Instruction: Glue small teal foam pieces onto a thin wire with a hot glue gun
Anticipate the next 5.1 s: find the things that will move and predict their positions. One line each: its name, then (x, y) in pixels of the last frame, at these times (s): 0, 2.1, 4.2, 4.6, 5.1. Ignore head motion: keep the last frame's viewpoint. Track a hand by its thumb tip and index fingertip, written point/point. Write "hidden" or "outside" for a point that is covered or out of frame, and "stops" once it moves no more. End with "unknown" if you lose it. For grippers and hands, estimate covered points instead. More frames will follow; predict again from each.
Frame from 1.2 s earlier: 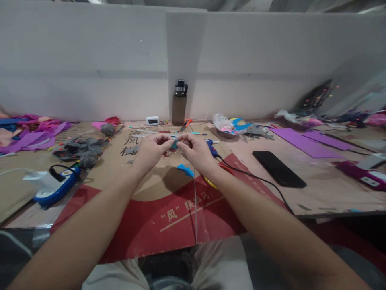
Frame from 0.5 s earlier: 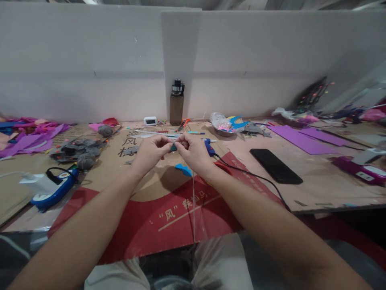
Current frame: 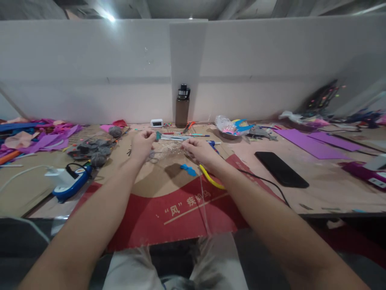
teal foam piece on thin wire: (158, 136) (149, 126) (160, 132) stops
blue hot glue gun: (211, 145) (211, 145) hidden (183, 132) (181, 134)
left hand: (157, 133)/(158, 136) (152, 128)/(149, 132) (159, 130)/(157, 134) stops
right hand: (182, 143)/(182, 148) (201, 226)/(193, 230) unknown

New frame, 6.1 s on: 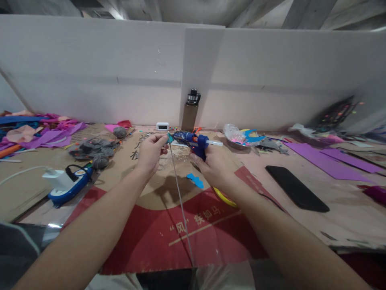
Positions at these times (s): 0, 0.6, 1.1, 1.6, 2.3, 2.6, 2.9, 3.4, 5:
teal foam piece on thin wire: (170, 139) (170, 139) (169, 138) (185, 150) (182, 149) (184, 151) (185, 151) (187, 153) (180, 151)
blue hot glue gun: (194, 141) (194, 141) (212, 137) (216, 153) (223, 152) stops
left hand: (170, 136)/(168, 140) (171, 136)/(168, 140) (169, 137)/(165, 140) (183, 148)/(182, 149) (181, 148)/(180, 149) (185, 148)/(183, 150) (186, 148)/(185, 149) (188, 151)/(187, 152) (182, 149)/(179, 150)
right hand: (193, 153)/(190, 144) (193, 153)/(191, 146) (207, 144)/(210, 144) (219, 154)/(222, 155) (186, 153)/(190, 151) (188, 152)/(189, 153) (190, 150)/(191, 154) (191, 151)/(191, 151) unknown

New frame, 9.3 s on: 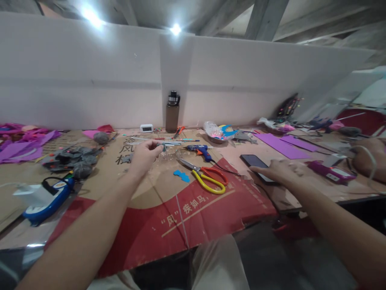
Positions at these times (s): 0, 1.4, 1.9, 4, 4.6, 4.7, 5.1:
teal foam piece on thin wire: (165, 147) (171, 150) (173, 151) (154, 139) stops
blue hot glue gun: (198, 150) (198, 150) (198, 150) (193, 130) (176, 140) stops
left hand: (164, 146)/(163, 147) (172, 149)/(170, 149) (175, 150)/(172, 149) (153, 139)/(152, 139) stops
right hand: (250, 163)/(266, 161) (177, 147)/(178, 152) (178, 145)/(180, 154) (189, 143)/(188, 136) (177, 151)/(175, 142) stops

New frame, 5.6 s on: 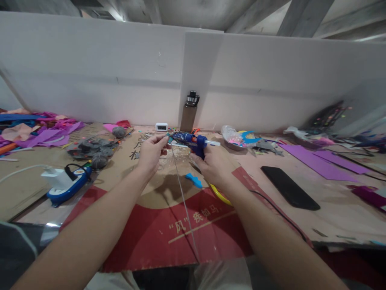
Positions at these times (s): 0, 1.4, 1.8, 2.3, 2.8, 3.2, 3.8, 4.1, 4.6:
teal foam piece on thin wire: (170, 139) (174, 139) (175, 141) (179, 145) (185, 149) (186, 150) (186, 152) (189, 151) (192, 151)
blue hot glue gun: (193, 141) (212, 148) (211, 152) (222, 158) stops
left hand: (171, 137)/(169, 138) (174, 139)/(173, 139) (175, 140)/(174, 141) (177, 145)/(178, 144) (185, 147)/(184, 148) (186, 148)/(186, 147) (187, 150)/(186, 152) (190, 152)/(189, 150) (184, 145)/(185, 149)
right hand: (194, 153)/(192, 145) (211, 152)/(215, 153) (212, 155)/(212, 156) (179, 153)/(186, 148) (190, 149)/(190, 151) (191, 148)/(193, 154) (190, 148)/(189, 149) (193, 149)/(193, 151) (195, 148)/(200, 151)

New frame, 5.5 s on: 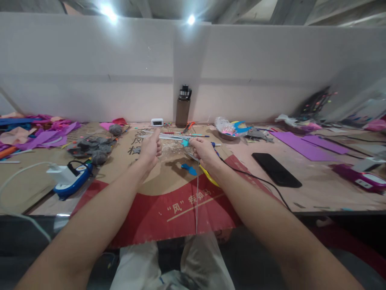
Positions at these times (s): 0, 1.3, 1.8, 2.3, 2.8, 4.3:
teal foam piece on thin wire: (185, 143) (182, 147) stops
left hand: (163, 130)/(155, 140) (181, 146)/(180, 146) stops
right hand: (188, 141)/(194, 144) (185, 144)/(187, 146) (185, 143)/(188, 146) (184, 143)/(187, 147) (184, 144)/(187, 148) (183, 147)/(185, 148)

